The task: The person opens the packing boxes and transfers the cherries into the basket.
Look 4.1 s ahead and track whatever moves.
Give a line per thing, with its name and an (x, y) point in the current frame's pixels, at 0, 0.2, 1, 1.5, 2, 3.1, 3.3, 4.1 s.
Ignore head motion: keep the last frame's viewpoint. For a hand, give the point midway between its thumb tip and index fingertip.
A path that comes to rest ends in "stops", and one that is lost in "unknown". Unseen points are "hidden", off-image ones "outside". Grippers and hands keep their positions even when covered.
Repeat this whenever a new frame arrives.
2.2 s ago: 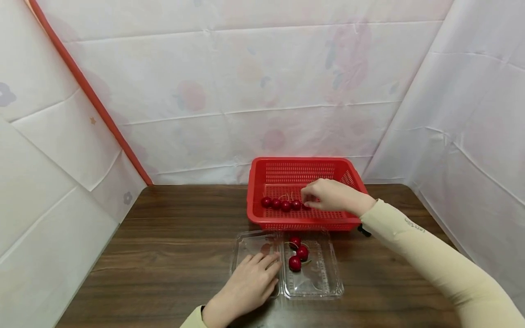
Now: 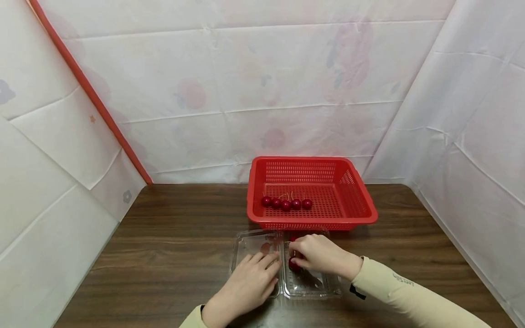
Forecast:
red cherry: (294, 263) (294, 266) (299, 269) (303, 272) (307, 274) (307, 278) (307, 276) (313, 260)
right hand: (288, 259) (288, 261) (293, 271) (295, 275) (300, 279) (298, 281) (299, 279) (303, 263)

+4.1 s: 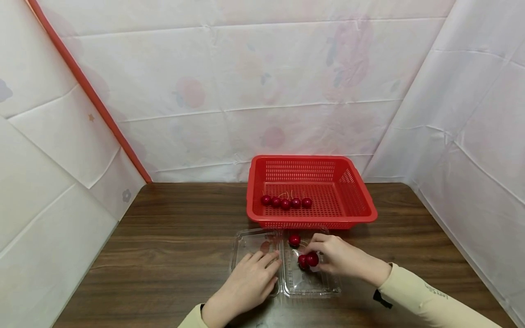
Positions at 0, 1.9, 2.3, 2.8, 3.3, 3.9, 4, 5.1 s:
red cherry: (313, 259) (315, 224) (314, 214) (310, 205) (312, 198) (312, 194) stops
right hand: (303, 262) (307, 227) (306, 217) (302, 207) (304, 202) (305, 198) (305, 197) (304, 192)

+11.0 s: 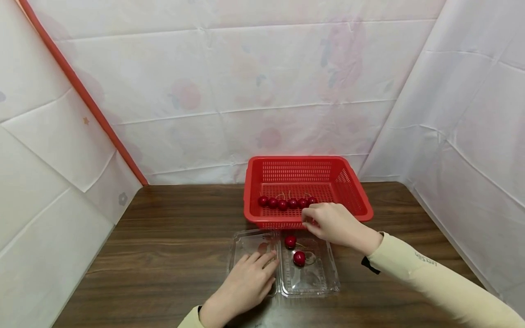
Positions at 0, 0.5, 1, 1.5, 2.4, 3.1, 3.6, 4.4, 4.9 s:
right hand: (297, 225) (296, 233) (295, 245) (293, 251) (290, 257) (289, 259) (290, 257) (289, 261) (288, 264)

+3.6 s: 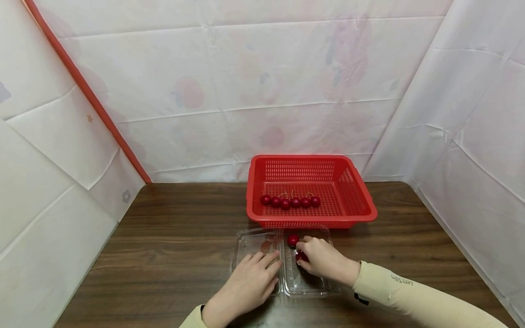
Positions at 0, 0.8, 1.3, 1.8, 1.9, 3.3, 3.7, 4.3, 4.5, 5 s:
red cherry: (302, 258) (302, 259) (302, 261) (303, 261) (303, 261) (310, 246) (312, 239) (313, 238) (315, 232) (316, 216)
right hand: (293, 257) (292, 261) (290, 264) (293, 265) (295, 265) (300, 251) (303, 243) (304, 241) (305, 235) (307, 220)

